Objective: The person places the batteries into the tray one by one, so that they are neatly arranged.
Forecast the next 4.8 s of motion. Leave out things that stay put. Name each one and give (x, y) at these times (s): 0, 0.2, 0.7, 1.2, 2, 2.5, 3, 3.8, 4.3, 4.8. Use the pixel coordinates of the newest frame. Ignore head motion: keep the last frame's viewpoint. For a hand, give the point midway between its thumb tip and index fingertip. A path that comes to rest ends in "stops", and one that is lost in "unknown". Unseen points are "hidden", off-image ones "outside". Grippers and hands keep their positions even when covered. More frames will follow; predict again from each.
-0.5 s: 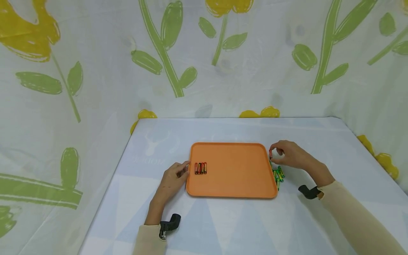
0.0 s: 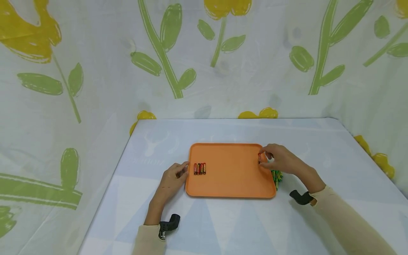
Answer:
red battery: (259, 158) (254, 159) (243, 162) (233, 165) (218, 168) (214, 169) (211, 168) stops
right hand: (260, 162) (254, 163) (243, 166) (232, 168) (218, 171) (213, 171) (210, 170) (207, 170) (211, 168) (221, 168)

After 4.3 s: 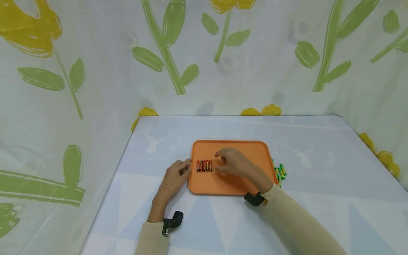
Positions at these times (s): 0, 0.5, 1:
right hand: (214, 165) (224, 165) (237, 168)

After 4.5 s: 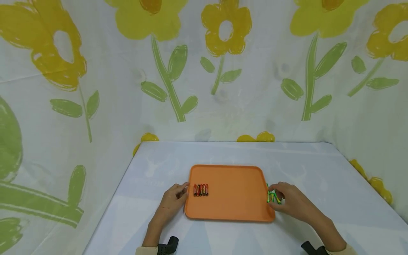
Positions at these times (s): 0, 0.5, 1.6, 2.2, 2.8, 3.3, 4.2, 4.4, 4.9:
green battery: (268, 197) (256, 191) (234, 188) (225, 188) (219, 188) (215, 190) (211, 190) stops
right hand: (268, 201) (255, 195) (234, 192) (224, 191) (218, 191) (214, 192) (210, 192) (210, 192) (217, 190)

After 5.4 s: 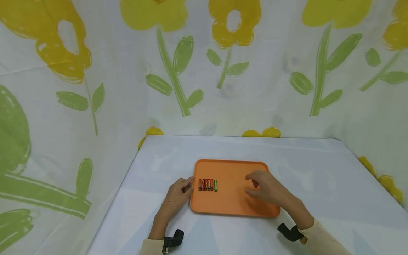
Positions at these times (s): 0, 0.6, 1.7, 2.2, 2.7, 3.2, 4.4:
green battery: hidden hidden (279, 193) (280, 190) (271, 186) (256, 183) (231, 180)
right hand: (245, 188) (269, 192) (279, 198) (279, 193) (270, 190) (256, 186) (231, 183)

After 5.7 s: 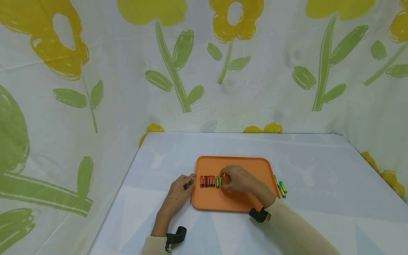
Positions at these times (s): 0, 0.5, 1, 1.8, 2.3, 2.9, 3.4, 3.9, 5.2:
green battery: (275, 180) (275, 180) (275, 180) (275, 180) (278, 180) (267, 180) (249, 179) (236, 180) (224, 181)
right hand: (220, 184) (223, 182) (251, 179) (277, 183) (277, 183) (268, 184) (250, 183) (237, 183) (224, 184)

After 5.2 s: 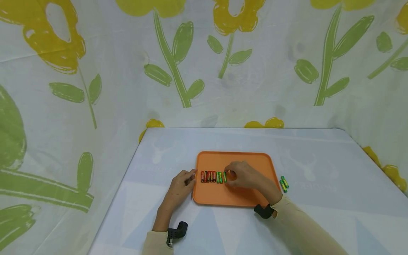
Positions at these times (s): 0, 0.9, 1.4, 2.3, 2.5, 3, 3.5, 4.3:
green battery: (283, 186) (283, 186) (283, 186) (283, 186) (285, 185) (284, 183) (274, 178) (252, 175)
right hand: (225, 180) (240, 178) (262, 181) (283, 188) (284, 188) (284, 187) (273, 183) (252, 179)

